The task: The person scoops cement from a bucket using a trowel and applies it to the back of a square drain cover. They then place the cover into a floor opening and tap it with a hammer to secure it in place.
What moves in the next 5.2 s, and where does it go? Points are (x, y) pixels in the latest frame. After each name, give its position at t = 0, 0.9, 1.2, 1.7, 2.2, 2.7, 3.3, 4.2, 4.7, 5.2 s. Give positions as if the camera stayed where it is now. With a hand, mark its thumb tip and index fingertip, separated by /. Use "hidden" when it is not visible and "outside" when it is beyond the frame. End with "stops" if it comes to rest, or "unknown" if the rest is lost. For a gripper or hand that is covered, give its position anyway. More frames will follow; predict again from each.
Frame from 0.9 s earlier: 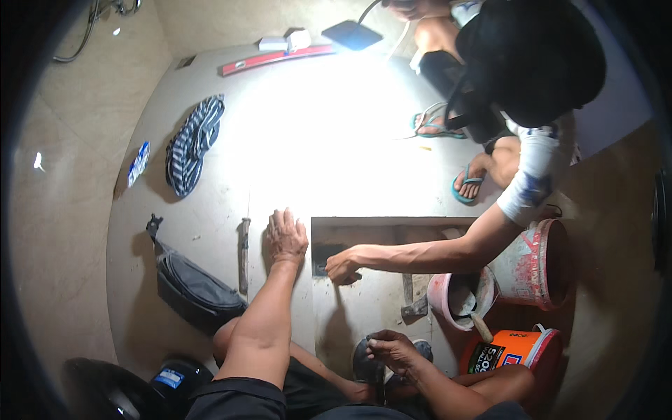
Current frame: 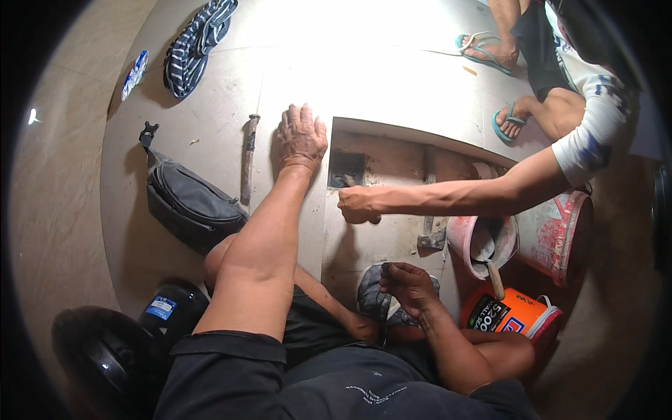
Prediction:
small lump of grey cement: (386, 270) (386, 269) (387, 269) (387, 270) (390, 270) (465, 317) (483, 339) (492, 337) (476, 317) (463, 302)
left hand: (318, 121)/(305, 106) (322, 121)/(310, 106) (323, 121)/(309, 106) (322, 120)/(310, 104) (321, 120)/(306, 102) (343, 122)/(336, 123) (344, 141)/(339, 127) (339, 127)/(331, 109) (346, 124)/(341, 107) (354, 123)/(345, 115)
right hand: (393, 267)/(388, 267) (393, 268)/(388, 268) (394, 268)/(390, 268) (393, 268)/(389, 269) (395, 268)/(390, 270) (474, 315)/(465, 313) (495, 343)/(489, 333) (503, 342)/(498, 332) (487, 319)/(483, 311) (474, 304)/(468, 298)

